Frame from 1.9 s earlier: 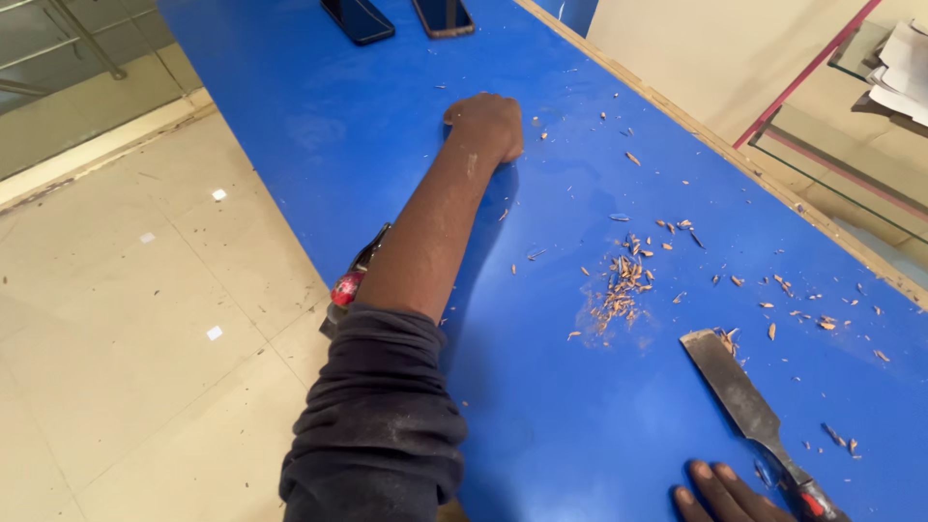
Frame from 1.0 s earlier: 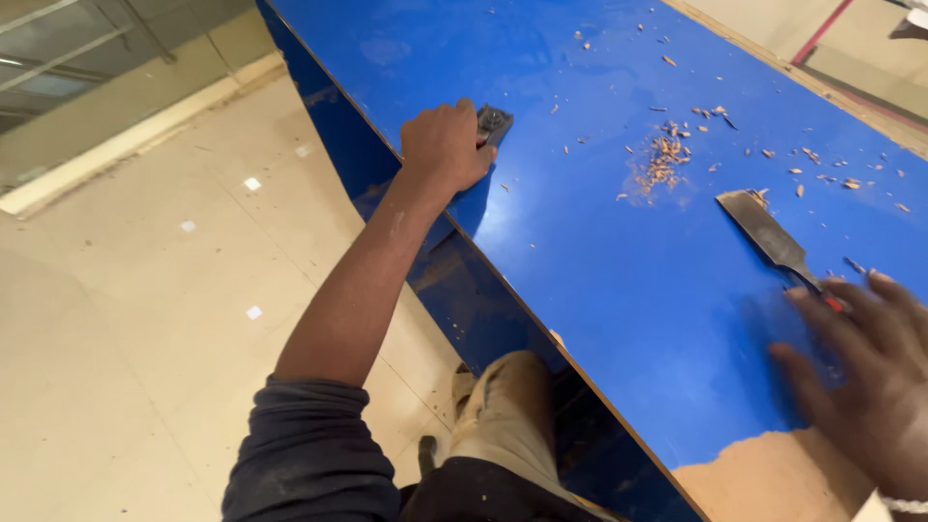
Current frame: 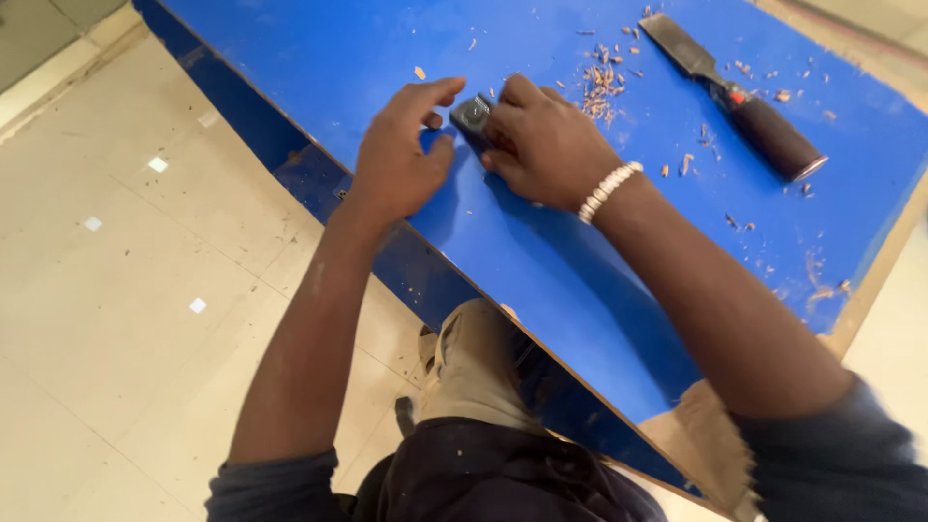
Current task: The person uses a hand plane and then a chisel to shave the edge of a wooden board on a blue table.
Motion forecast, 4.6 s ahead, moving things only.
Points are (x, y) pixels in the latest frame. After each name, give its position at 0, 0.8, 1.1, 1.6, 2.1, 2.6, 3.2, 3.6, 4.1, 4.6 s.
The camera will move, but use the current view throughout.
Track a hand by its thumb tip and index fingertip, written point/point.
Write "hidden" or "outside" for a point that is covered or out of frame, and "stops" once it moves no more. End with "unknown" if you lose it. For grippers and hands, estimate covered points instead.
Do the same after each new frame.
small black and red metal hand plane: (493, 135) (657, 391) (658, 422) (568, 303) (572, 354) (698, 451) (571, 293) (579, 330) (567, 311) (607, 378)
left hand: (460, 143)/(471, 98) (633, 414)/(634, 392) (629, 455)/(633, 435) (537, 322)/(542, 313) (544, 372)/(556, 370) (660, 487)/(659, 455) (653, 485)/(651, 446) (653, 319)/(626, 260) (619, 264)/(615, 241) (659, 346)/(653, 305)
right hand: (486, 165)/(498, 137) (657, 436)/(676, 425) (670, 473)/(690, 465) (571, 347)/(594, 334) (581, 397)/(584, 384) (685, 490)/(715, 484) (583, 351)/(568, 288) (527, 310)/(516, 263) (525, 284)/(528, 269) (548, 314)/(536, 290)

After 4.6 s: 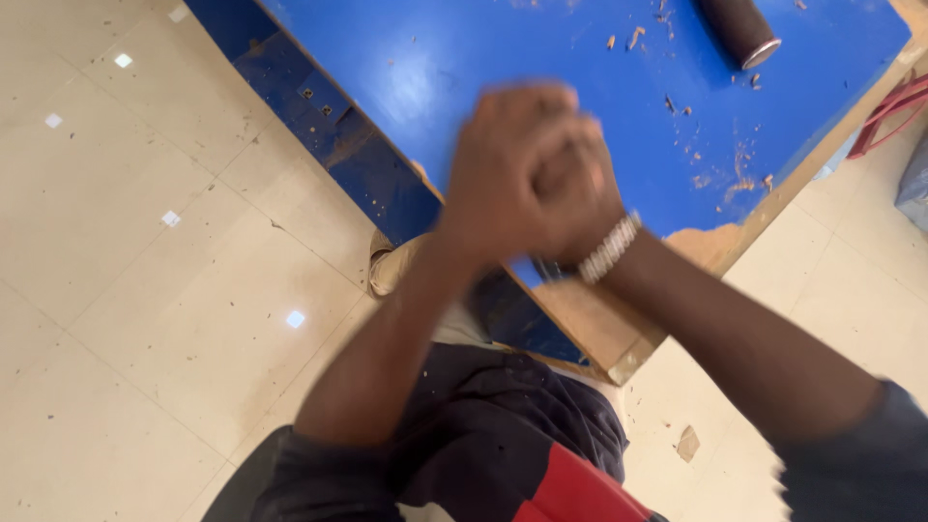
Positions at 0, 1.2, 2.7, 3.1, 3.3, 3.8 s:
small black and red metal hand plane: (544, 239) hidden (587, 265) (507, 168) (614, 269) (476, 120)
left hand: (591, 179)/(589, 130) (663, 273)/(672, 210) (547, 289)/(542, 284) (476, 186)/(475, 176) (562, 298)/(573, 286) (434, 139)/(442, 110)
right hand: (482, 157)/(473, 135) (532, 205)/(538, 159) (605, 315)/(617, 299) (513, 214)/(543, 196) (609, 309)/(653, 303) (471, 157)/(478, 108)

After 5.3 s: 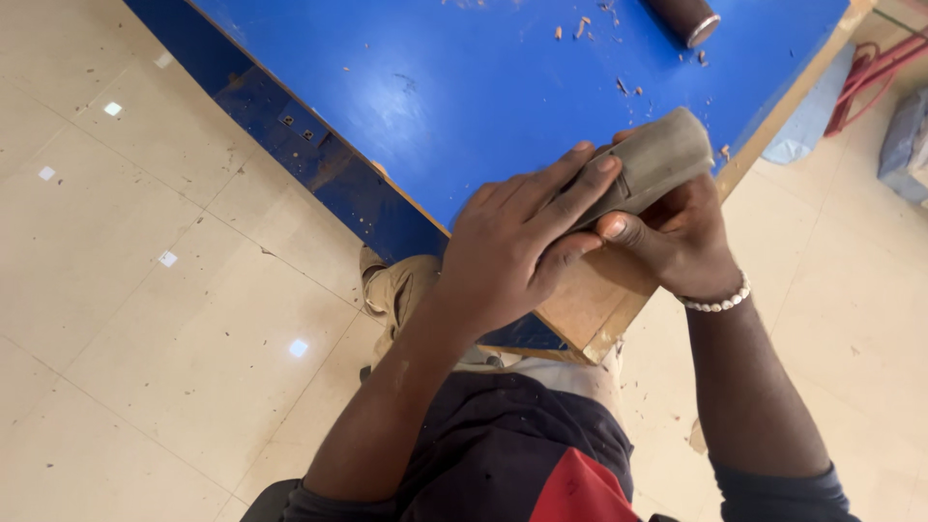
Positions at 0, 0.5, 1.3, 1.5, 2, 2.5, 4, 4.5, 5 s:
small black and red metal hand plane: (638, 171) (796, 325) (800, 310) (765, 296) (733, 281) (742, 300) (770, 322) (736, 315) (664, 189)
left hand: (599, 240)/(604, 166) (590, 268)/(610, 210) (620, 215)/(629, 179) (623, 212)/(632, 175) (622, 212)/(630, 178) (627, 214)/(636, 182) (623, 223)/(630, 185) (689, 378)/(752, 316) (582, 266)/(618, 191)
right hand: (605, 230)/(623, 146) (761, 332)/(853, 304) (797, 321)/(861, 314) (759, 299)/(823, 300) (760, 307)/(777, 290) (750, 310)/(780, 297) (778, 346)/(829, 325) (721, 368)/(764, 265) (636, 260)/(645, 179)

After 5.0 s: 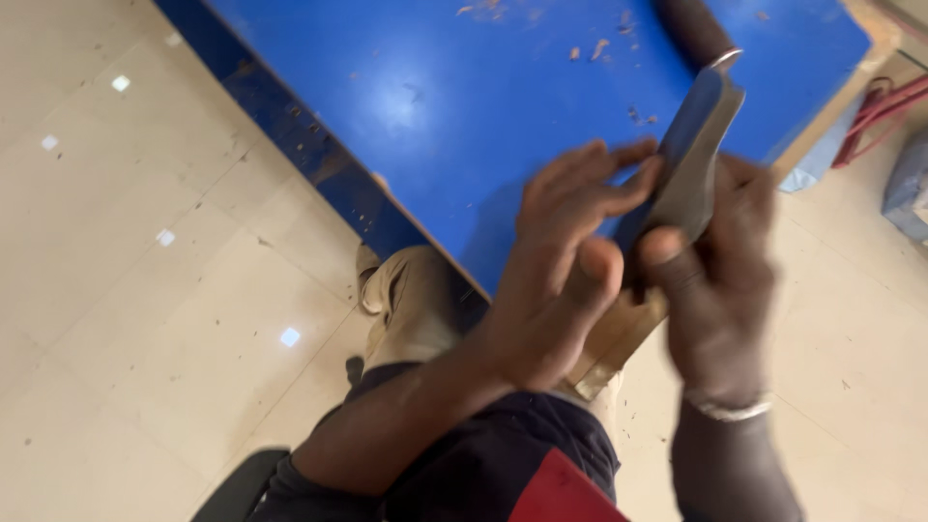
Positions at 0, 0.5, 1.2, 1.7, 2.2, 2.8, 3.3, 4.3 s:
small black and red metal hand plane: (684, 174) (601, 300) (560, 235) (520, 209) (461, 222) (496, 330) (316, 59) (546, 277)
left hand: (599, 245)/(637, 175) (555, 326)/(568, 296) (516, 252)/(531, 235) (479, 243)/(495, 206) (422, 265)/(434, 223) (437, 352)/(452, 336) (280, 78)/(280, 48) (499, 303)/(516, 230)
right hand: (651, 245)/(664, 166) (585, 348)/(599, 312) (554, 261)/(574, 252) (509, 243)/(539, 229) (465, 248)/(500, 246) (501, 360)/(500, 333) (310, 94)/(321, 71) (541, 322)/(559, 272)

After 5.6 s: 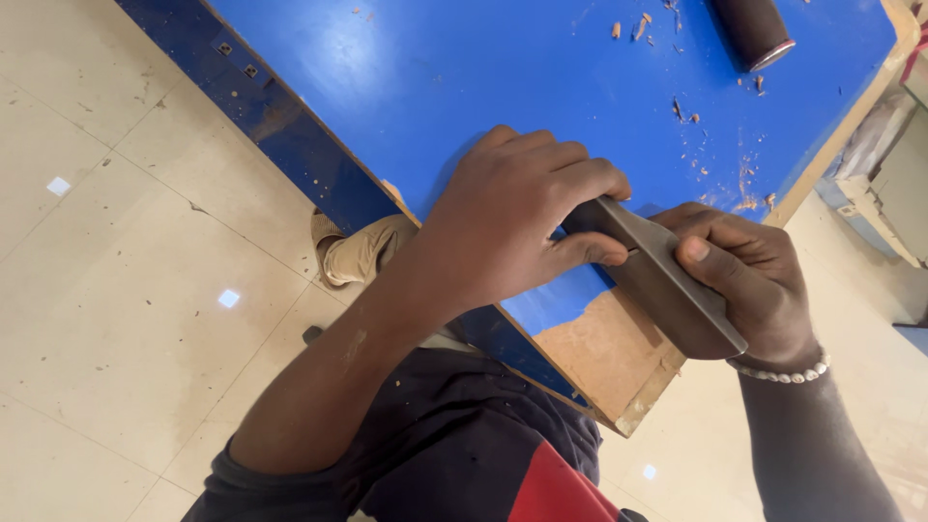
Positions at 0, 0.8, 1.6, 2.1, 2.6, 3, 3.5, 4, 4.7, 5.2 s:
small black and red metal hand plane: (655, 278) (633, 295) (619, 301) (619, 297) (627, 296) (568, 163) (577, 231) (585, 290) (611, 312) (577, 243)
left hand: (621, 263)/(613, 197) (588, 313)/(589, 263) (579, 316)/(590, 283) (582, 309)/(572, 293) (584, 308)/(574, 292) (549, 199)/(545, 194) (651, 420)/(674, 283) (687, 398)/(697, 276) (714, 420)/(710, 297) (674, 360)/(688, 225)
right hand: (691, 241)/(660, 255) (632, 317)/(647, 290) (622, 330)/(630, 317) (623, 326)/(631, 314) (628, 326)/(640, 316) (567, 200)/(598, 195) (626, 342)/(621, 304) (608, 342)/(590, 294) (613, 352)/(603, 304) (599, 291)/(593, 238)

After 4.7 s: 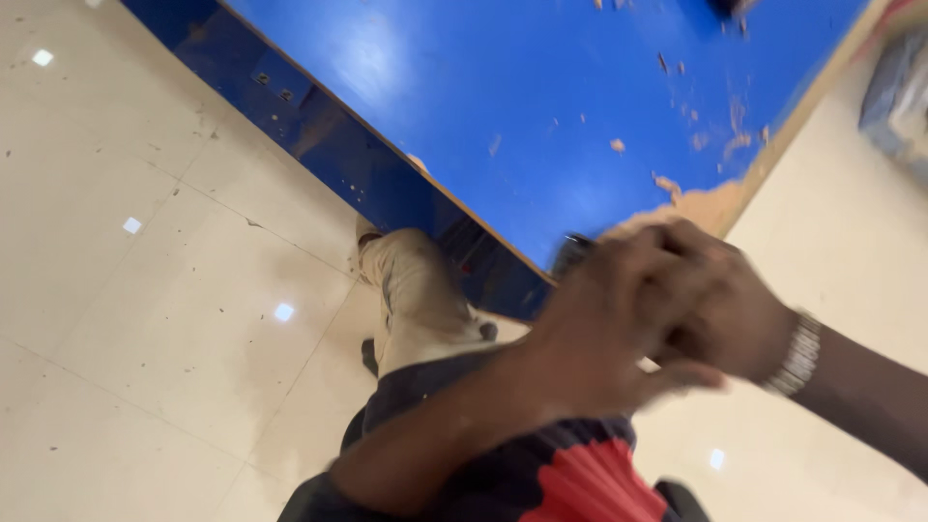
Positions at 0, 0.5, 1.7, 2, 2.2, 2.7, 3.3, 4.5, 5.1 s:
small black and red metal hand plane: (609, 283) (565, 216) (544, 218) (574, 281) (485, 152) (520, 197) (518, 175) (364, 76) (583, 291)
left hand: (724, 384)/(703, 254) (675, 324)/(669, 182) (663, 320)/(640, 188) (694, 365)/(687, 254) (605, 236)/(553, 100) (619, 289)/(592, 163) (628, 268)/(609, 148) (406, 100)/(370, 39) (674, 378)/(651, 277)
right hand: (620, 325)/(603, 277) (598, 264)/(583, 210) (597, 258)/(576, 218) (622, 313)/(610, 266) (521, 182)/(502, 138) (563, 239)/(552, 199) (568, 215)/(569, 198) (344, 110)/(353, 86) (626, 329)/(610, 290)

